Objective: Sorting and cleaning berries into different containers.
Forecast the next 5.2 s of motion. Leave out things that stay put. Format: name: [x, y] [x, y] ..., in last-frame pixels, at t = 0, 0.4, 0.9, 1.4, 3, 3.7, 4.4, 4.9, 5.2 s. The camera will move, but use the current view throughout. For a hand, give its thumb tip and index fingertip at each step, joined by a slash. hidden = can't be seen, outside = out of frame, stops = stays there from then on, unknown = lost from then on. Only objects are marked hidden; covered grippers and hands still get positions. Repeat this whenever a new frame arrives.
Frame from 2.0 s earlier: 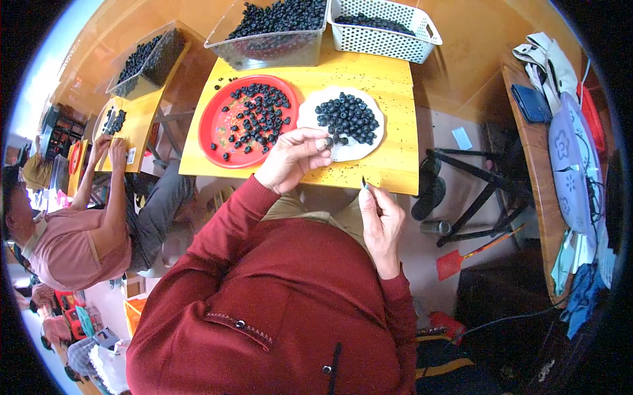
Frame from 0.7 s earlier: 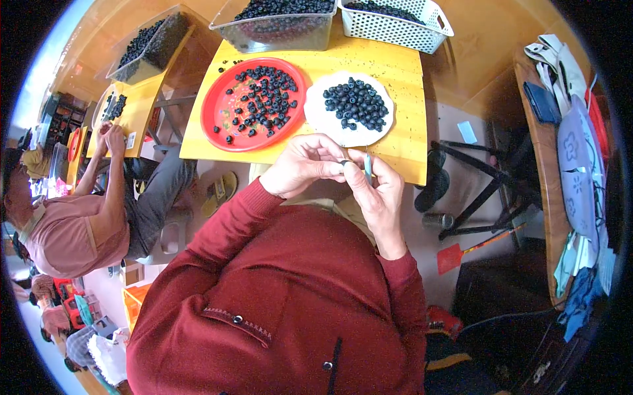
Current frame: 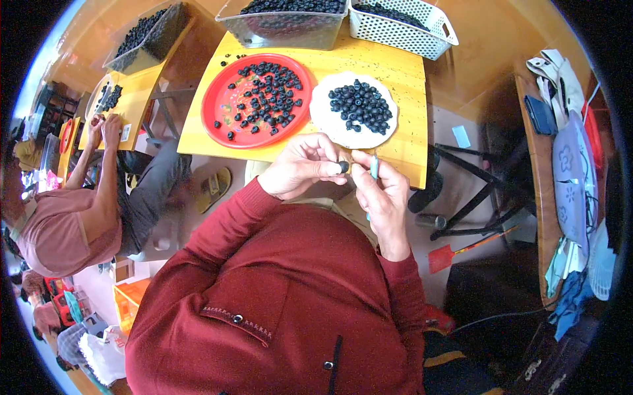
small teal-handled knife: [374, 172] [341, 175] [336, 176] [366, 173] [388, 194] [380, 186] [352, 155] [335, 159] [333, 166]
dark berry: [343, 167] [333, 164] [327, 166] [327, 183] hidden hidden hidden hidden hidden
dark berry: hidden hidden hidden hidden hidden [350, 132] [330, 139] [327, 151] [325, 158]
left hand: [333, 166]/[331, 162] [323, 165]/[319, 159] [319, 168]/[313, 162] [320, 186]/[311, 175] [352, 130]/[353, 125] [346, 136]/[349, 127] [322, 143]/[324, 131] [320, 156]/[317, 143] [317, 164]/[304, 151]
right hand: [357, 170]/[350, 159] [338, 178]/[340, 164] [333, 179]/[336, 166] [364, 177]/[364, 167] [390, 201]/[387, 194] [380, 194]/[377, 189] [351, 160]/[351, 153] [334, 163]/[335, 155] [334, 169]/[333, 160]

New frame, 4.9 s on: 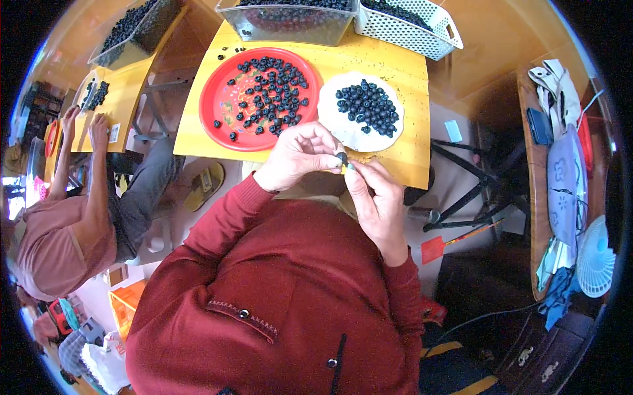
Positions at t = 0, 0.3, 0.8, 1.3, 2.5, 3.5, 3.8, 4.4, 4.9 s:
small teal-handled knife: [351, 167] [349, 174] [375, 172] [371, 177] [391, 196] [386, 192] [385, 191] [368, 172] [364, 176]
dark berry: [341, 157] [339, 165] [336, 176] [337, 164] hidden hidden hidden hidden hidden
dark berry: hidden hidden hidden hidden hidden [361, 145] [360, 142] [357, 154] [354, 163]
left hand: [334, 162]/[331, 149] [332, 170]/[318, 157] [331, 181]/[308, 163] [331, 168]/[317, 156] [360, 133]/[362, 126] [357, 154]/[360, 145] [353, 145]/[360, 139] [347, 153]/[354, 147] [343, 160]/[350, 156]
right hand: [351, 172]/[350, 162] [351, 178]/[348, 167] [376, 178]/[372, 168] [372, 184]/[368, 170] [392, 206]/[388, 194] unknown

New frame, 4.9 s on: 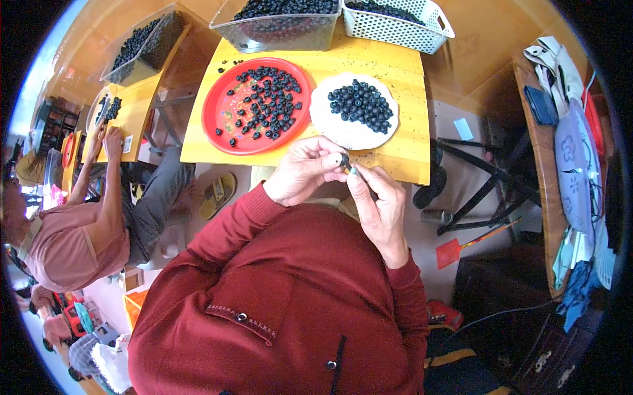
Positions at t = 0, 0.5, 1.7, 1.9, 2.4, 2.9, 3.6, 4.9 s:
small teal-handled knife: [353, 171] [375, 167] [368, 181] [368, 182] [375, 190] [380, 196] [376, 189] [381, 180]
left hand: [332, 157]/[339, 152] [331, 164]/[332, 166] [284, 128]/[283, 122] [298, 135]/[297, 128] [340, 126]/[345, 119] [342, 126]/[339, 125] [344, 131]/[339, 124] [334, 123]/[336, 116]
right hand: [353, 176]/[353, 165] [379, 170]/[376, 163] [369, 188]/[368, 178] [369, 188]/[369, 180] [374, 197]/[375, 190] [380, 202]/[379, 196] [378, 197]/[375, 190] [383, 186]/[375, 181]

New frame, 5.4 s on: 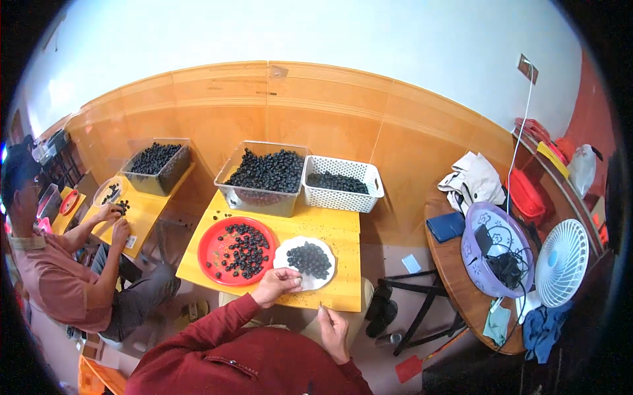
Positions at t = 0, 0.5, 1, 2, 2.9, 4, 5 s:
small teal-handled knife: [321, 306] [320, 306] [315, 302] [305, 279] [297, 291] [307, 298] [324, 309]
dark berry: hidden hidden hidden [290, 271] [290, 281] [276, 279] hidden
left hand: [297, 279]/[299, 277] [290, 280]/[294, 276] [290, 286]/[294, 283] [282, 272]/[286, 265] [282, 283]/[284, 276] [269, 280]/[275, 271] [244, 263]/[242, 258]
right hand: [322, 310]/[318, 307] [320, 309]/[315, 311] [315, 306]/[313, 305] [304, 285]/[306, 276] [294, 294]/[299, 283] [305, 302]/[306, 292] [322, 313]/[320, 307]

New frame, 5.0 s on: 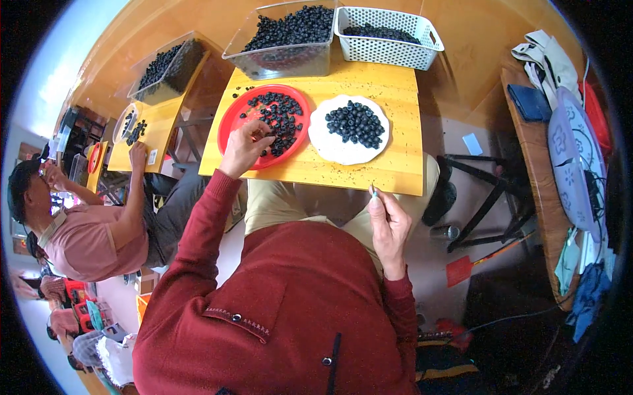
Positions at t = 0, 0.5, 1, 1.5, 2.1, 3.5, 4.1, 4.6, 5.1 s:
small teal-handled knife: [375, 193] [380, 198] [381, 203] [380, 168] [379, 174] [359, 173] [357, 176] [375, 175] [358, 179]
dark berry: hidden hidden hidden [359, 153] [356, 161] [348, 164] [349, 170] [349, 177] [343, 166]
left hand: [272, 139]/[268, 133] [339, 149]/[335, 139] [347, 146]/[345, 138] [352, 160]/[350, 151] [353, 168]/[355, 159] [341, 165]/[344, 158] unknown
right hand: [373, 198]/[371, 189] [378, 203]/[376, 194] [381, 206]/[378, 198] [362, 159]/[365, 157] [360, 161]/[359, 156] [356, 176]/[358, 170] [356, 178]/[357, 170] [373, 177]/[375, 169] [356, 183]/[358, 170]

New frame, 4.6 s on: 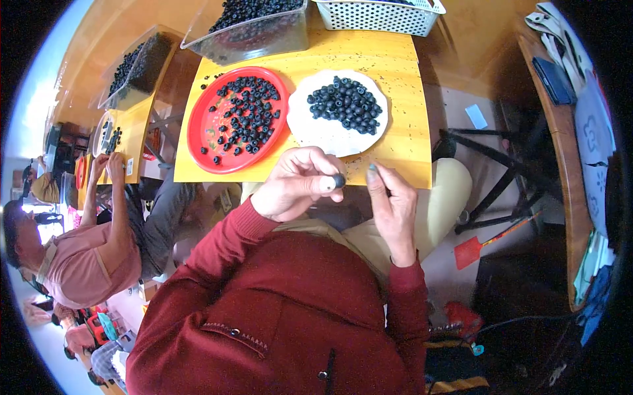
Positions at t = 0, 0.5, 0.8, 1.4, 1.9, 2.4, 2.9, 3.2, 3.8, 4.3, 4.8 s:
small teal-handled knife: [373, 168] [351, 177] [356, 177] [367, 181] [380, 188] [378, 187] [381, 190] [381, 190] [388, 178] [371, 181] [362, 181]
dark berry: [338, 180] [331, 162] [320, 157] hidden hidden hidden hidden hidden hidden hidden hidden
dark berry: hidden hidden hidden hidden hidden hidden [335, 128] [335, 130] [344, 144] [340, 166] [333, 167]
left hand: [326, 181]/[329, 172] [320, 164]/[326, 156] [309, 160]/[311, 151] [273, 131]/[271, 123] [335, 137]/[344, 127] [333, 139]/[334, 136] [334, 133]/[335, 126] [335, 137]/[336, 129] [342, 151]/[341, 141] [336, 173]/[340, 164] [324, 171]/[329, 162]
right hand: [369, 171]/[372, 159] [349, 183]/[351, 165] [353, 183]/[355, 166] [363, 187]/[364, 174] [376, 194]/[377, 182] [374, 193]/[375, 181] [377, 196]/[377, 184] [377, 197]/[376, 187] [369, 168]/[366, 166] [348, 166]/[344, 168] [341, 167]/[339, 166]

